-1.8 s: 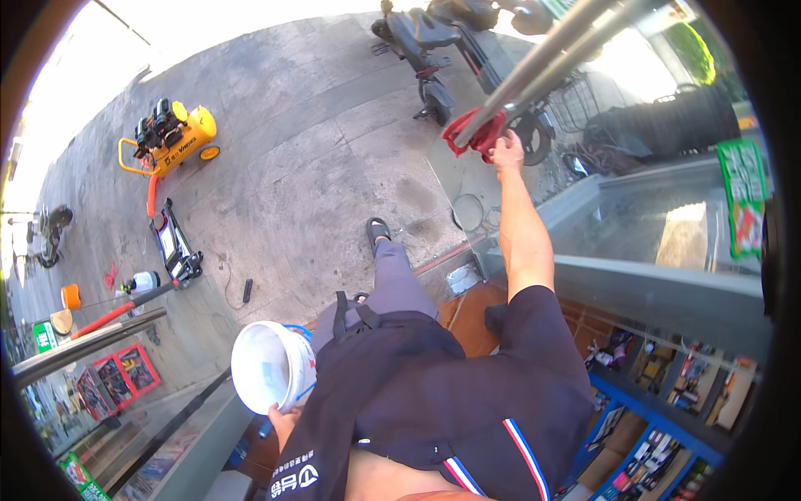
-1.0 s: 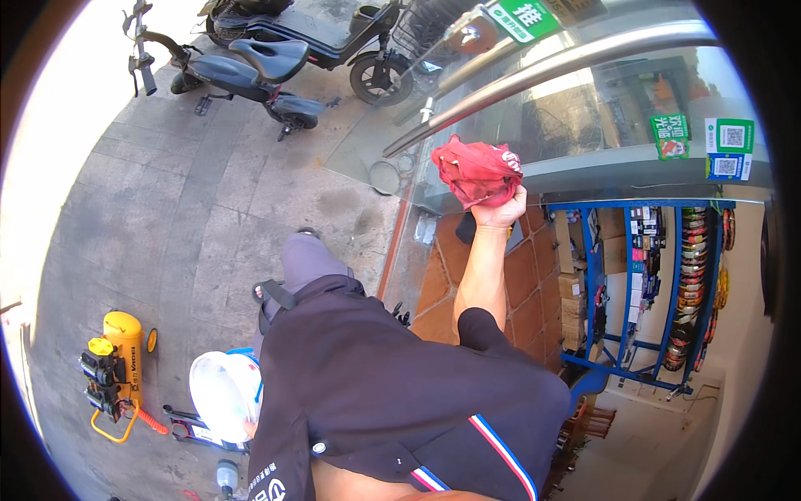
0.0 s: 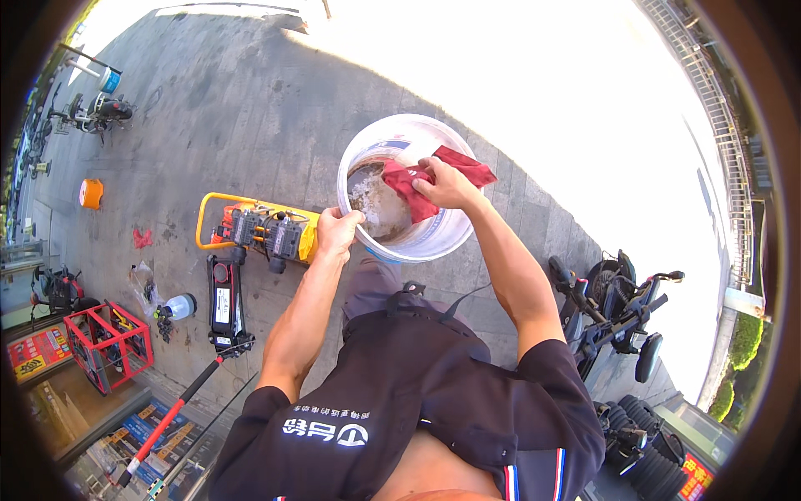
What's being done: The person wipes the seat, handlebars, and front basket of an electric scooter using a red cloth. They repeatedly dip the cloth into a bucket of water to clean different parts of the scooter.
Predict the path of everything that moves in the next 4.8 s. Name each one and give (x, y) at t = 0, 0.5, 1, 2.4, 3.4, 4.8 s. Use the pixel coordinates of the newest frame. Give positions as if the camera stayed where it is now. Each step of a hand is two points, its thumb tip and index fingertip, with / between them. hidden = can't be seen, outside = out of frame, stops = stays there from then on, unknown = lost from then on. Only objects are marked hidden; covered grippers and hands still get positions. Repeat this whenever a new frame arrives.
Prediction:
red cloth: (423, 183) (339, 93) (280, 63) (119, 117) (105, 153) (100, 98)
white plastic bucket: (405, 188) (360, 69) (263, 15) (93, 102) (113, 149) (110, 159)
left hand: (360, 213)/(358, 212) (307, 78)/(298, 75) (229, 32)/(222, 39) (83, 117)/(83, 125) (105, 166)/(108, 170) (71, 182)/(74, 185)
right hand: (418, 176)/(421, 162) (343, 95)/(362, 77) (279, 57)/(280, 48) (120, 117)/(117, 117) (104, 152)/(107, 153) (99, 99)/(102, 95)

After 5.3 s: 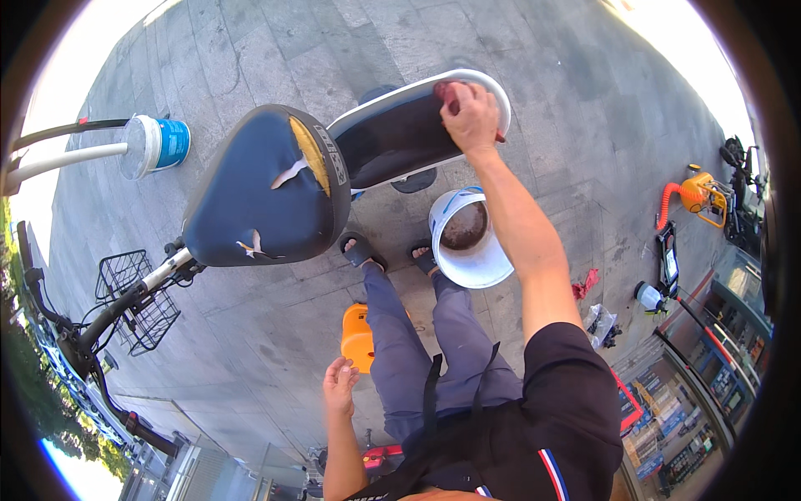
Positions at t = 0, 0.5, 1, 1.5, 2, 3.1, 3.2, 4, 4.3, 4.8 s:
red cloth: (448, 96) (365, 160) (398, 160) (456, 97) (345, 138) (290, 88) (313, 75) (246, 206) (222, 167) (302, 196)
left hand: (346, 367)/(343, 359) (285, 349)/(285, 344) (287, 353)/(287, 348) (265, 349)/(265, 344) (295, 358)/(294, 353) (290, 385)/(292, 378) (294, 389)/(296, 383) (288, 389)/(290, 383) (313, 407)/(316, 400) (339, 405)/(341, 399)
right hand: (446, 103)/(451, 88) (329, 185)/(325, 176) (382, 181)/(394, 166) (459, 106)/(465, 87) (308, 165)/(309, 162) (233, 156)/(241, 143) (251, 131)/(261, 117) (233, 243)/(234, 237) (217, 213)/(210, 208) (317, 218)/(294, 203)

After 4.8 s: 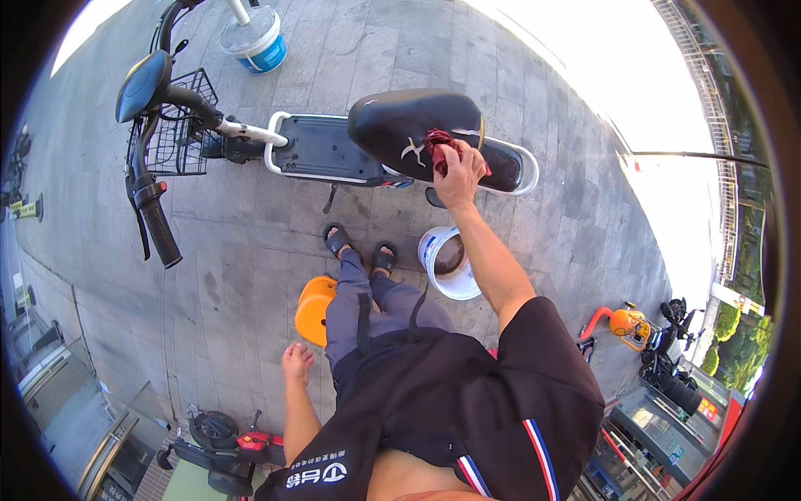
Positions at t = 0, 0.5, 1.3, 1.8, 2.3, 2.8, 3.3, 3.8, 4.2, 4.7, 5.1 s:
red cloth: (441, 148) (414, 174) (460, 93) (424, 148) (355, 145) (392, 179) (480, 161) (235, 83) (158, 80) (187, 41) (132, 124)
left hand: (299, 342)/(298, 340) (273, 363)/(270, 361) (253, 357)/(245, 352) (234, 309)/(229, 302) (217, 314)/(213, 310) (240, 322)/(227, 319) (252, 324)/(240, 320) (176, 296)/(182, 285) (189, 292)/(189, 286) (202, 304)/(207, 304) (187, 268)/(191, 268)
right hand: (435, 165)/(436, 148) (396, 198)/(393, 193) (464, 95)/(459, 90) (415, 153)/(427, 139) (316, 147)/(315, 143) (401, 174)/(397, 172) (486, 160)/(484, 161) (240, 103)/(241, 66) (131, 117)/(125, 109) (184, 50)/(191, 31) (140, 132)/(126, 121)

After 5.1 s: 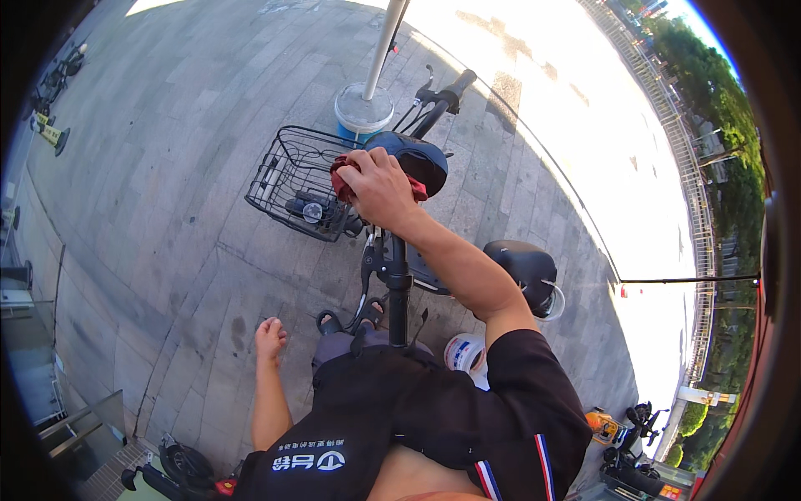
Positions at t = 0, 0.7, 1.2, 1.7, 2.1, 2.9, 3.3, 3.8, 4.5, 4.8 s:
red cloth: (350, 179) (435, 85) (398, 111) (357, 188) (384, 242) (404, 237) (402, 314) (379, 308) (361, 322) (330, 310)
left hand: (275, 321)/(275, 321) (293, 414)/(294, 415) (281, 392)/(283, 397) (240, 318)/(243, 320) (239, 304)/(242, 306) (242, 299)/(244, 300) (240, 308)/(239, 307) (239, 305)/(237, 302) (224, 260)/(226, 258) (214, 230)/(217, 231)
right hand: (355, 192)/(347, 171) (437, 69)/(437, 55) (385, 101)/(382, 90) (362, 201)/(356, 192) (389, 266)/(383, 249) (407, 231)/(410, 209) (394, 337)/(398, 325) (387, 293)/(371, 286) (380, 320)/(374, 296) (341, 312)/(358, 310)

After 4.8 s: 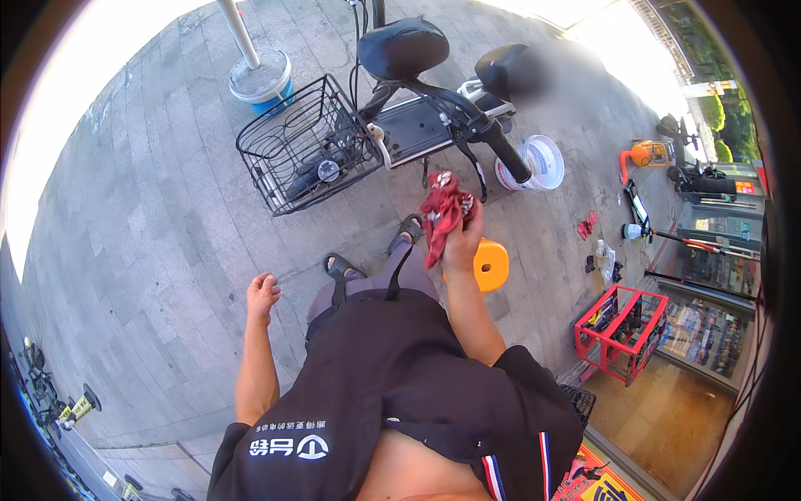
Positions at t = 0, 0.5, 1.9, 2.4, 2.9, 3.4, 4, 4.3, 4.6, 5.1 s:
red cloth: (444, 213) (452, 144) (379, 132) (395, 124) (365, 82) (362, 108) (385, 87) (375, 110) (359, 128) (391, 112)
left hand: (271, 275)/(272, 273) (274, 291)/(275, 289) (268, 319)/(269, 321) (264, 280)/(264, 281) (382, 275)/(369, 273) (436, 309)/(427, 312) (489, 203)/(462, 228) (496, 193)/(467, 225) (501, 195)/(465, 231) (511, 201)/(475, 242)
right hand: (456, 206)/(463, 192) (457, 142)/(456, 122) (384, 118)/(391, 107) (396, 116)/(407, 98) (371, 89)/(357, 79) (361, 105)/(350, 110) (390, 103)/(379, 75) (371, 107)/(351, 107) (362, 130)/(349, 123) (401, 128)/(393, 103)

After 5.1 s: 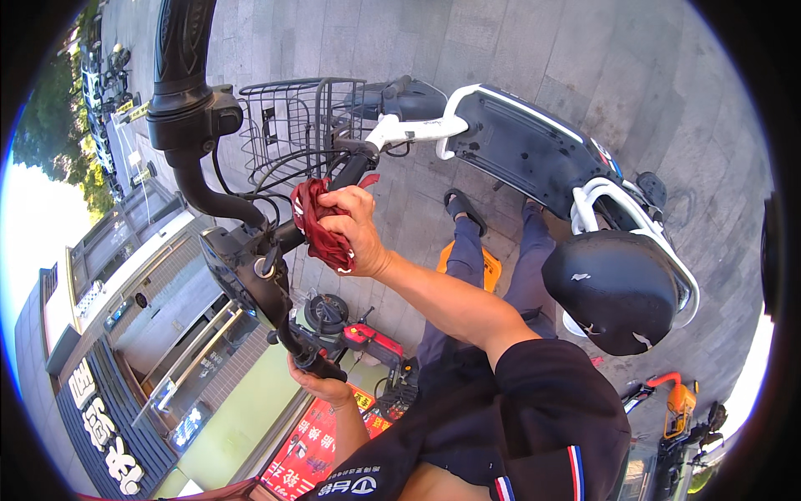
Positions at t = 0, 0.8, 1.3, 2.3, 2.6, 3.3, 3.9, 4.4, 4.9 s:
red cloth: (322, 223) (370, 151) (378, 141) (336, 177) (316, 163) (237, 126) (343, 109) (402, 172) (414, 230)
left hand: (295, 376)/(290, 349) (296, 379)/(291, 347) (302, 383)/(297, 351) (313, 365)/(302, 336) (311, 359)/(300, 332) (313, 359)/(303, 332) (314, 366)/(305, 336) (324, 340)/(332, 322) (282, 265)/(294, 255)
right hand: (316, 248)/(317, 225) (372, 169)/(373, 149) (376, 147)/(369, 133) (347, 191)/(328, 170) (292, 133)/(279, 139) (167, 133)/(161, 107) (353, 111)/(333, 84) (391, 152)/(394, 127) (419, 240)/(419, 211)

